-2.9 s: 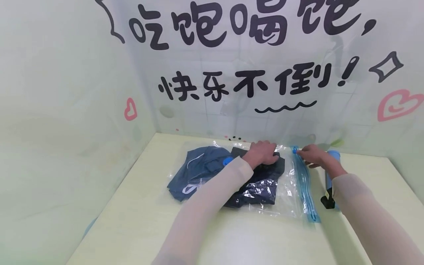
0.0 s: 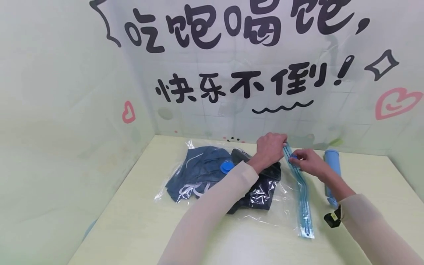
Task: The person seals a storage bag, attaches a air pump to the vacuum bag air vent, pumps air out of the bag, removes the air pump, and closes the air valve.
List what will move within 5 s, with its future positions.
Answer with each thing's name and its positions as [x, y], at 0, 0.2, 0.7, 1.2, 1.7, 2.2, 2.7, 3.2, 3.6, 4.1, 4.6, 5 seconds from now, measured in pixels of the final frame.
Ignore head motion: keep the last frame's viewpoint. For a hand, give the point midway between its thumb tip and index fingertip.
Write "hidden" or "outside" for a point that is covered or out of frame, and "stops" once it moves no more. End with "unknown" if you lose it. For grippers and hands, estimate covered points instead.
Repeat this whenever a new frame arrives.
blue zipper slider clip: [293, 159] [294, 164] [295, 172] [297, 185] [296, 198] [295, 203] [299, 201] [300, 201] [299, 201] [298, 202] [293, 206] [291, 215]
left hand: [278, 145] [280, 145] [281, 142] [280, 140] [279, 140] [279, 139] [290, 143] [296, 187] [292, 190] [292, 189] [289, 184] [289, 181]
right hand: [284, 161] [286, 165] [287, 174] [290, 186] [292, 198] [292, 204] [297, 204] [297, 203] [295, 201] [294, 202] [290, 207] [285, 216]

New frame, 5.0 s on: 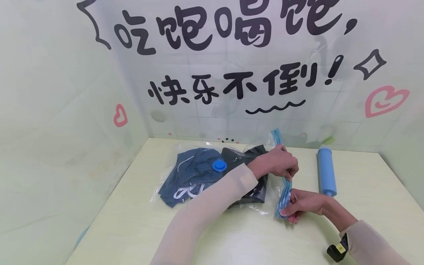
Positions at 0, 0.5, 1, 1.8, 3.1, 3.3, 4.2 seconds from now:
blue zipper slider clip: [285, 214] [291, 215] [303, 219] stops
left hand: [283, 180] [284, 181] [284, 168] [228, 159] [218, 163] unknown
right hand: [279, 216] [283, 211] [289, 189] unknown

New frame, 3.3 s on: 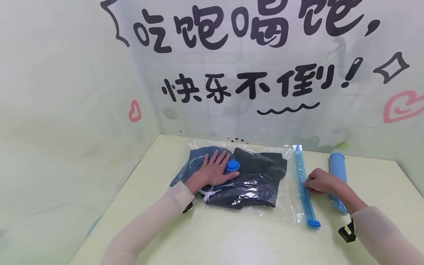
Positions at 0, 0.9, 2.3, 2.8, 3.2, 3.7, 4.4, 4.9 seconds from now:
right hand: [299, 186] [281, 171] [225, 164] [223, 164] [224, 167] [224, 168] [223, 165] [222, 165]

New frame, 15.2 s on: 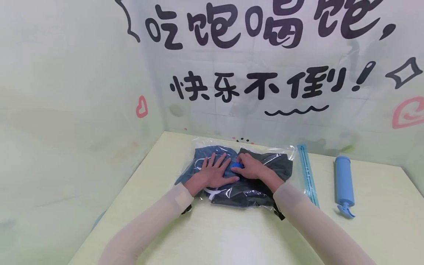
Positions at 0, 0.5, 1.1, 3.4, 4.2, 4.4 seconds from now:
round blue valve cap: [237, 166] [237, 167] [237, 167] hidden hidden [353, 179]

